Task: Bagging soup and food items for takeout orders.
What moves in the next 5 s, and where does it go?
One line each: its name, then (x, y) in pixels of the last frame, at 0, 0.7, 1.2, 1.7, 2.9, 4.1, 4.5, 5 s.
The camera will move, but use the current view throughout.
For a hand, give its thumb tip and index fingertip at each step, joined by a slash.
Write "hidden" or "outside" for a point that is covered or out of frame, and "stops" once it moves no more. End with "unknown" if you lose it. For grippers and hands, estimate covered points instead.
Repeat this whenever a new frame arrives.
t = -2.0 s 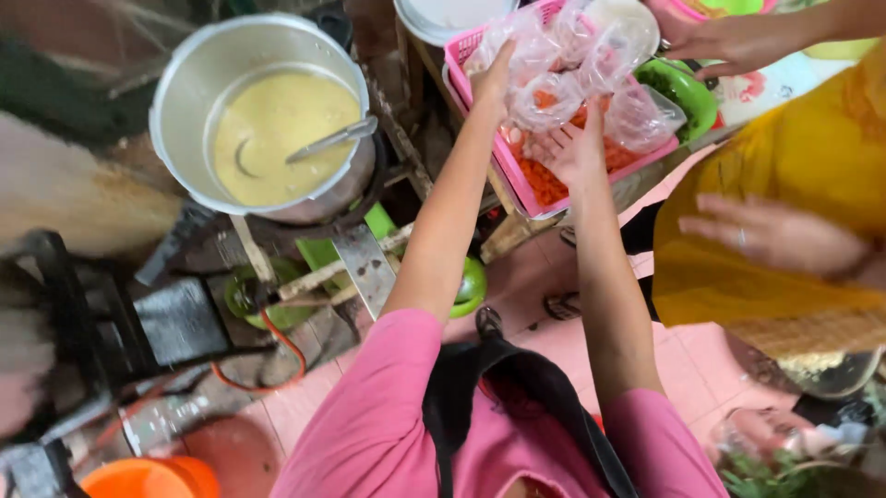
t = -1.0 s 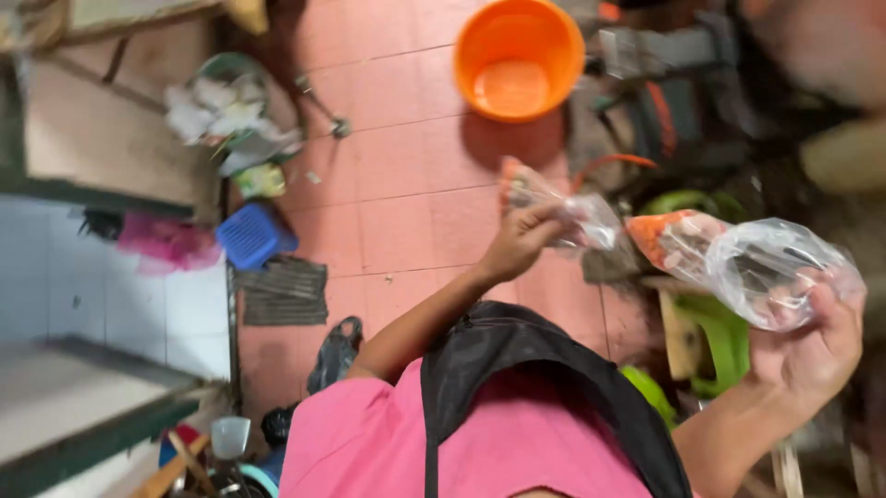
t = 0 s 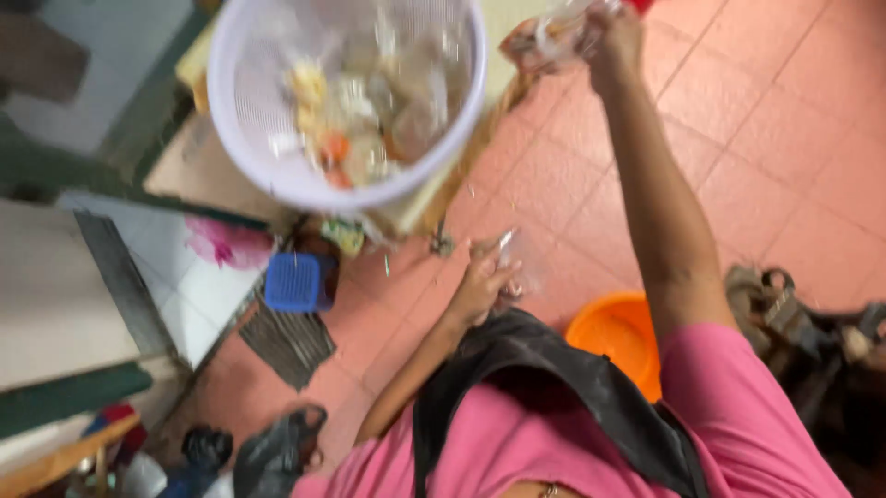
clear plastic bag with carrots and meat: (504, 266) (755, 106) outside outside outside outside outside outside
clear plastic bag with carrots and meat: (551, 39) outside stops
left hand: (517, 265)/(516, 236) (760, 106)/(780, 93) outside outside outside outside outside outside
right hand: (588, 10)/(599, 9) (770, 115)/(774, 109) outside outside outside outside outside outside

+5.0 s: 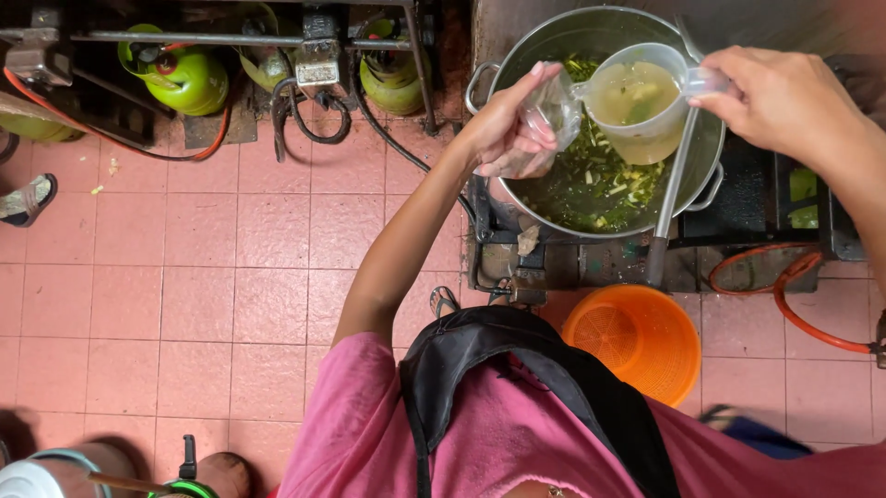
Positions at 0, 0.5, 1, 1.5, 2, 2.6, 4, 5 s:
clear plastic bag with carrots and meat: (543, 127) (533, 152) (519, 177) (514, 147) (619, 197) outside outside outside
translucent plastic measuring cup: (641, 104) (616, 115) (624, 88) (602, 115) (594, 228) outside hidden hidden
left hand: (533, 67)/(560, 70) (560, 128)/(562, 77) (527, 136)/(534, 96) (499, 109)/(509, 81) (623, 147)/(649, 117) outside outside outside
right hand: (704, 99)/(715, 67) (640, 83)/(637, 73) (557, 120)/(559, 117) (633, 102)/(645, 93) (556, 257)/(575, 252) outside outside outside

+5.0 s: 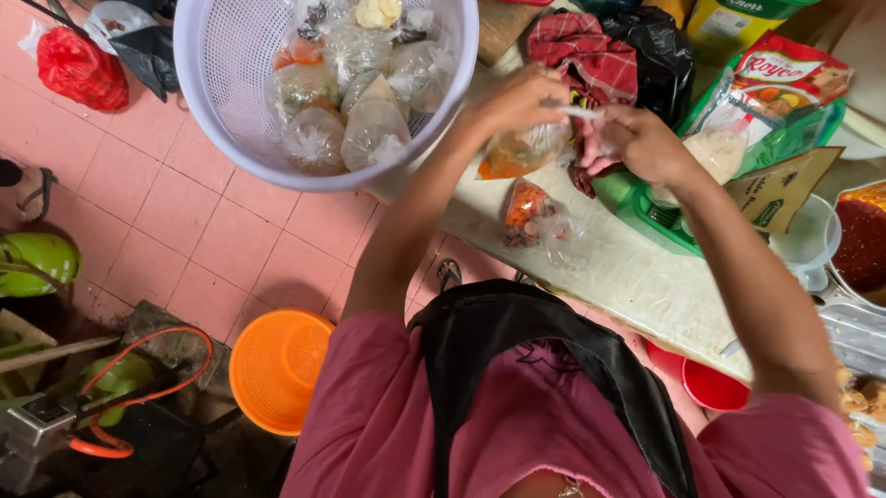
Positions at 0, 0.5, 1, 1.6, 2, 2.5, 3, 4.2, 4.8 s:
clear plastic bag with carrots and meat: (526, 142) (737, 26) (543, 124) (499, 115) (514, 135) (515, 143) (499, 139) (459, 54) (363, 144)
clear plastic bag with carrots and meat: (540, 221) (540, 221) (540, 221) (540, 221) (540, 221) (540, 221) (540, 221) (540, 221) (519, 232)
left hand: (564, 119)/(559, 116) (704, 4)/outside (542, 91)/(555, 76) (485, 113)/(494, 101) (515, 115)/(515, 106) (520, 117)/(519, 113) (519, 100)/(519, 111) (451, 53)/(456, 56) (409, 196)/(420, 210)
right hand: (602, 125)/(589, 136) (622, 67)/(630, 87) (575, 106)/(577, 96) (497, 121)/(506, 99) (521, 120)/(540, 100) (528, 117)/(541, 96) (526, 115)/(529, 96) (591, 206)/(574, 173) (528, 214)/(535, 216)

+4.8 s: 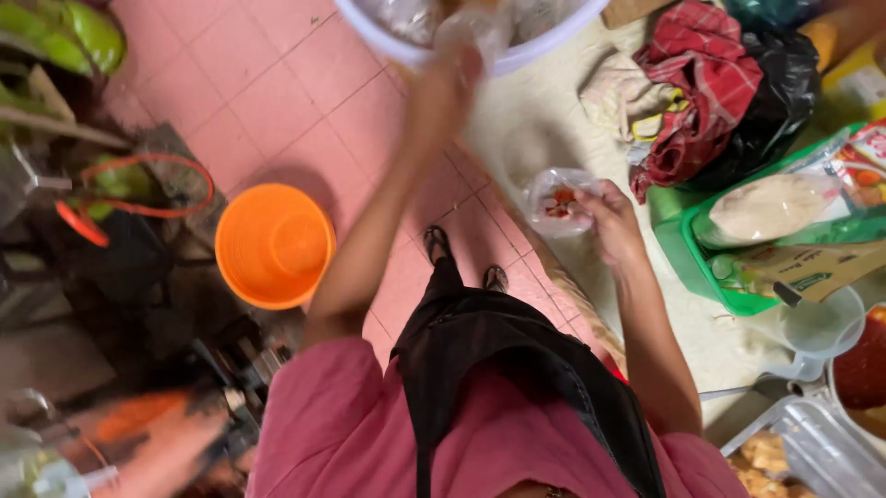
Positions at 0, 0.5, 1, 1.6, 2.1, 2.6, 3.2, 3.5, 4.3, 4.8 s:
clear plastic bag with carrots and meat: (561, 202) (332, 323) outside outside outside outside outside outside outside outside
translucent plastic measuring cup: hidden (69, 476) (69, 476) (69, 476) (39, 479) outside (118, 419) (135, 402) (129, 442) (57, 492)
left hand: (487, 102)/(490, 123) (350, 332)/(346, 327) outside outside outside outside outside outside outside outside
right hand: (579, 187)/(584, 192) (346, 324)/(353, 314) outside (121, 453)/(106, 433) (65, 458)/(50, 449) (89, 489)/(90, 479) (108, 411)/(111, 400) (135, 413)/(143, 403) (133, 430)/(130, 416) (66, 471)/(71, 458)

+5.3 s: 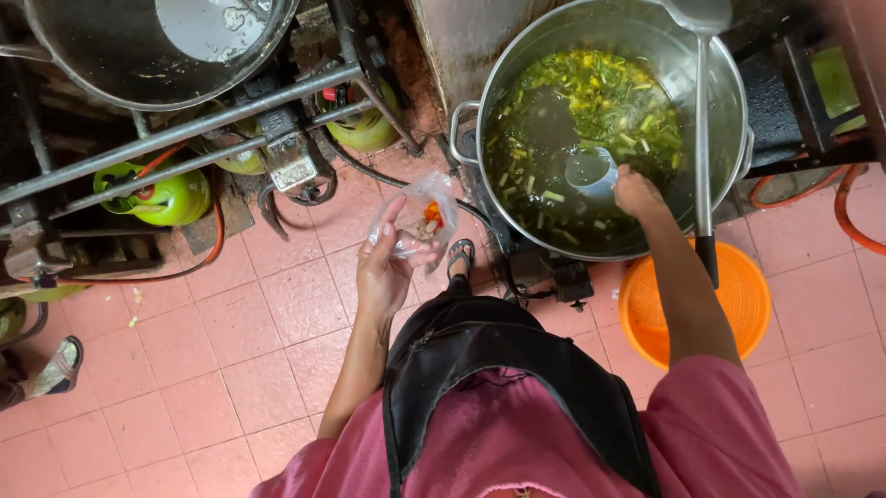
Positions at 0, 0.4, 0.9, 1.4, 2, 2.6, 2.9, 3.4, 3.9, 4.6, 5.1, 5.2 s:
clear plastic bag with carrots and meat: (419, 221) (395, 218) (412, 200) (469, 115) (478, 125) (464, 127) (463, 127) (458, 126) (458, 126) (457, 125) (485, 129) (499, 134)
translucent plastic measuring cup: (591, 173) (575, 167) (565, 131) (617, 124) (626, 165) (635, 158) (636, 157) (637, 158) (633, 161) (632, 159) (620, 158) (611, 162)
left hand: (385, 226)/(394, 199) (363, 228)/(372, 204) (389, 196)/(401, 173) (424, 74)/(465, 60) (440, 67)/(487, 65) (423, 74)/(468, 68) (419, 75)/(464, 70) (417, 74)/(461, 70) (415, 71)/(460, 68) (415, 70)/(459, 68) (463, 72)/(508, 73) (485, 79)/(526, 76)
right hand: (616, 188)/(625, 174) (597, 185)/(606, 169) (589, 157)/(594, 150) (663, 156)/(666, 142) (672, 184)/(680, 174) (678, 175)/(688, 165) (680, 175)/(688, 163) (683, 171)/(695, 161) (681, 169)/(691, 161) (675, 170)/(687, 158) (681, 172)/(685, 156) (679, 168)/(684, 145)

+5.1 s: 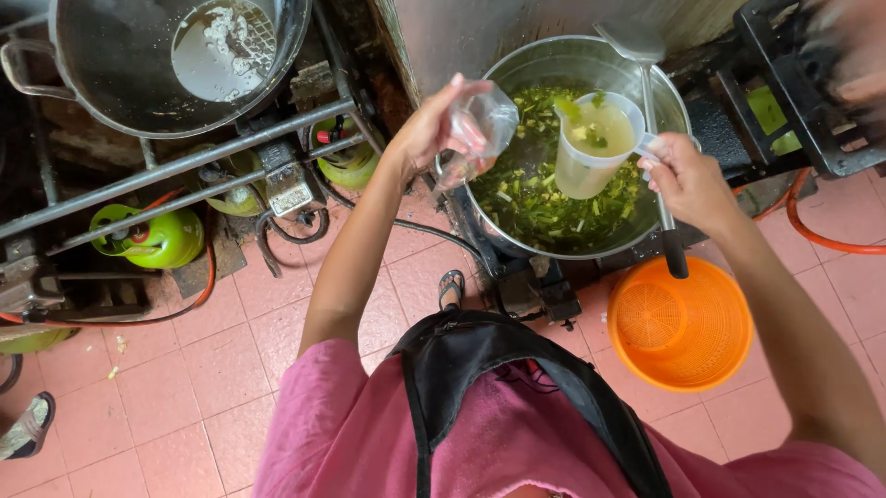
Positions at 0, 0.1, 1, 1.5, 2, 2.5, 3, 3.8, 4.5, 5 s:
clear plastic bag with carrots and meat: (478, 131) (490, 135) (527, 177) (513, 181) (530, 184) (536, 175) (547, 150) outside outside outside
translucent plastic measuring cup: (597, 142) (589, 144) (594, 157) (584, 154) (599, 146) (636, 159) (628, 217) (701, 425) hidden hidden
left hand: (458, 78)/(494, 86) (477, 83)/(510, 88) (541, 159)/(551, 115) (527, 153)/(533, 110) (540, 149)/(544, 109) (543, 121)/(542, 75) (550, 58)/(565, 41) outside outside outside
right hand: (651, 165)/(652, 151) (649, 160)/(650, 141) (597, 126)/(601, 122) (590, 125)/(593, 110) (626, 109)/(627, 102) (703, 124)/(706, 102) (616, 242)/(624, 234) outside outside outside

